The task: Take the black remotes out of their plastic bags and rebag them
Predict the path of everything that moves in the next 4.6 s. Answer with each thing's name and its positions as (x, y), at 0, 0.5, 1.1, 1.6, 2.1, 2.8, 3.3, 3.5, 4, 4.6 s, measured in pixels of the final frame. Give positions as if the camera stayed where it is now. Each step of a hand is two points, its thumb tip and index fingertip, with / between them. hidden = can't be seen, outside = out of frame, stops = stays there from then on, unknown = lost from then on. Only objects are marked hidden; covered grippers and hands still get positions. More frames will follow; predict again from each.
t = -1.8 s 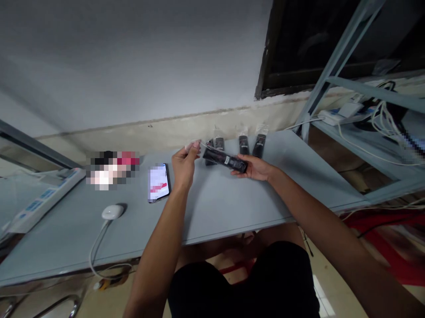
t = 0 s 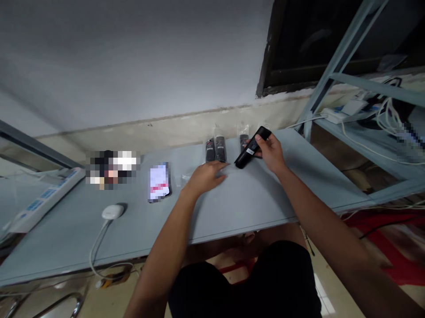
black remote control: (252, 148) (242, 162) (253, 153) (246, 146) (234, 150) (229, 158) (216, 156) stops
clear plastic bag: (189, 177) (224, 176) stops
left hand: (224, 176)/(229, 165) (226, 180)/(234, 169) (225, 178)/(233, 167) (229, 179)/(236, 166) (232, 168)/(236, 158) (224, 166)/(231, 155) (210, 163)/(216, 152) stops
right hand: (256, 136)/(257, 137) (237, 144)/(239, 148) (253, 135)/(252, 140) (239, 161)/(241, 147) (239, 156)/(238, 148) (236, 162)/(237, 154) (245, 156)/(244, 151) (243, 159)/(242, 152) (243, 162)/(240, 143) (244, 154)/(241, 144)

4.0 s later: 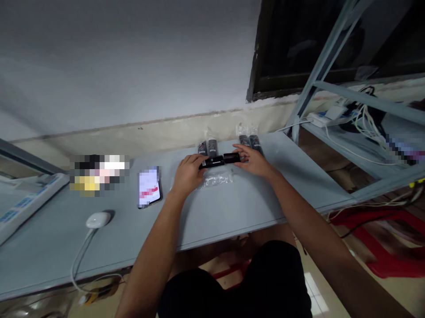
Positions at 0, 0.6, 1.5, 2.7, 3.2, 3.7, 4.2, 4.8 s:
black remote control: (209, 162) (209, 161) (223, 167) (238, 154) (233, 154) (227, 165) (226, 192) (223, 200)
clear plastic bag: (214, 180) (214, 180) (214, 180) (215, 173) (218, 168) (217, 205) (225, 205) (222, 198)
left hand: (203, 169)/(209, 158) (203, 168)/(208, 157) (220, 174)/(226, 166) (218, 179)/(220, 166) (223, 176)/(221, 162) (221, 168)/(222, 167) (222, 168)/(219, 172) (219, 165)/(217, 167)
right hand: (235, 165)/(231, 147) (235, 157)/(232, 148) (227, 169)/(228, 165) (234, 159)/(240, 140) (228, 158)/(250, 134) (227, 164)/(231, 144) (225, 166)/(224, 166) (226, 170)/(221, 168)

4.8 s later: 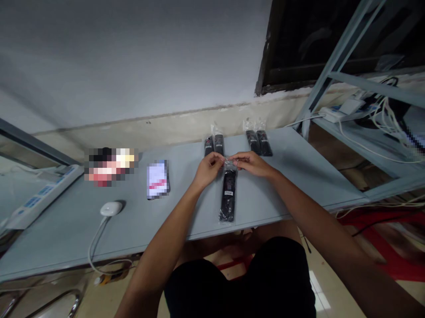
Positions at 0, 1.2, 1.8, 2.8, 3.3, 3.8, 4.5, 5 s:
black remote control: (228, 194) (228, 191) (228, 188) (235, 186) (244, 150) (241, 150) (240, 142) (240, 142)
clear plastic bag: (228, 191) (228, 188) (228, 184) (235, 184) (244, 149) (241, 150) (240, 142) (240, 142)
black remote control: (219, 144) (219, 144) (219, 144) (219, 144) (219, 144) (219, 144) (218, 154) (206, 145)
clear plastic bag: (218, 140) (218, 140) (218, 140) (218, 140) (218, 140) (218, 140) (218, 154) (208, 144)
left hand: (225, 159)/(223, 161) (229, 159)/(225, 161) (228, 160)/(224, 161) (227, 166)/(222, 158) (221, 165)/(224, 163) (221, 165)/(224, 163) (216, 151)/(218, 154) (206, 153)/(199, 142)
right hand: (232, 165)/(227, 163) (229, 161)/(230, 167) (229, 165)/(227, 165) (230, 173)/(227, 163) (238, 141)/(238, 135) (233, 143)/(233, 139) (220, 162)/(215, 162) (237, 145)/(237, 146)

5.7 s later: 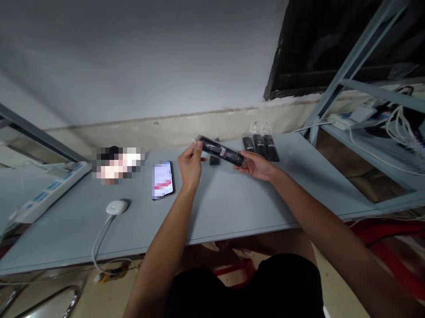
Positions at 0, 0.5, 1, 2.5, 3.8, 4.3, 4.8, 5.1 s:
black remote control: (221, 151) (224, 156) (229, 157) (264, 148) (237, 159) (230, 158) (219, 156) (220, 157)
clear plastic bag: (218, 149) (219, 154) (217, 155) (231, 176) stops
left hand: (200, 142)/(201, 139) (193, 141)/(193, 139) (194, 141)/(194, 144) (223, 173)/(225, 164) (234, 166)/(241, 157) (225, 165)/(230, 154) (214, 162)/(219, 151) (214, 163)/(220, 152)
right hand: (239, 152)/(236, 154) (242, 158)/(238, 156) (246, 162)/(241, 157) (265, 136)/(264, 136) (238, 166)/(241, 162) (240, 161)/(240, 152) (245, 159)/(243, 150) (245, 162)/(242, 148)

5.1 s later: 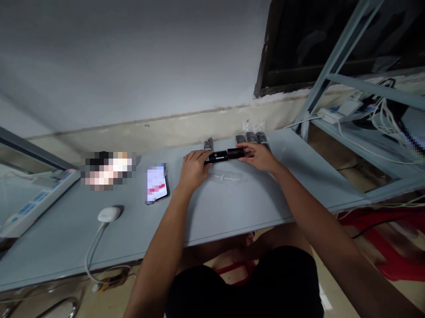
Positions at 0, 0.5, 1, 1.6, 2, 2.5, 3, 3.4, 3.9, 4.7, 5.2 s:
black remote control: (213, 157) (213, 157) (213, 157) (213, 157) (213, 157) (215, 156) (225, 160) (229, 164) (244, 138) (238, 146) (233, 153)
clear plastic bag: (219, 177) (219, 177) (219, 177) (219, 177) (219, 177) (219, 177) (219, 177) (219, 177) (219, 177) (222, 168) (212, 192)
black battery cover: (236, 153) (235, 153) (235, 153) (235, 154) (236, 152) (237, 148) (234, 159) (238, 163) hidden hidden hidden
left hand: (208, 163)/(213, 153) (209, 164)/(213, 153) (208, 164)/(213, 153) (209, 164)/(213, 153) (209, 164)/(214, 153) (210, 163)/(214, 152) (223, 168)/(228, 157) (228, 171)/(231, 160) (233, 187)/(235, 171) (225, 169)/(221, 158) (225, 160)/(224, 162)
right hand: (238, 160)/(236, 147) (239, 160)/(235, 146) (239, 160)/(235, 145) (239, 160)/(235, 146) (239, 160)/(234, 146) (239, 149)/(237, 146) (232, 156)/(232, 159) (232, 162)/(234, 165) (242, 148)/(244, 144) (230, 151)/(259, 125) (229, 159)/(246, 129)

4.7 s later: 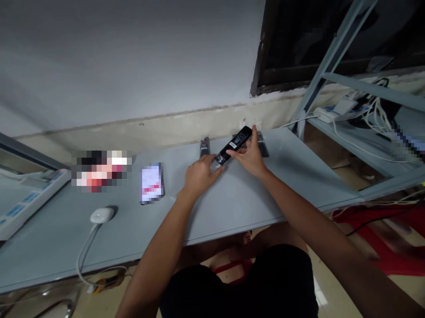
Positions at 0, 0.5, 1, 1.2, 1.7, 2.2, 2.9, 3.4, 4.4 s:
black remote control: (234, 146) (229, 152) (223, 167) (223, 202) (220, 195) (218, 197) (223, 193) (224, 192) (227, 184)
clear plastic bag: (216, 168) (205, 193) (217, 203) (221, 204) (219, 192) (218, 191) (221, 189) (222, 190) (225, 183)
left hand: (222, 168)/(217, 157) (220, 159)/(220, 161) (218, 163)/(217, 169) (223, 164)/(219, 171) (218, 159)/(215, 165) (217, 155)/(214, 159) (223, 162)/(220, 168) (223, 162)/(220, 165) (223, 166)/(220, 158)
right hand: (226, 151)/(255, 124) (225, 158)/(242, 129) (227, 163)/(226, 144) (224, 170)/(227, 172) (226, 165)/(225, 168) (222, 169)/(225, 176) (226, 157)/(227, 161) (223, 164)/(225, 167) (225, 166)/(223, 161)

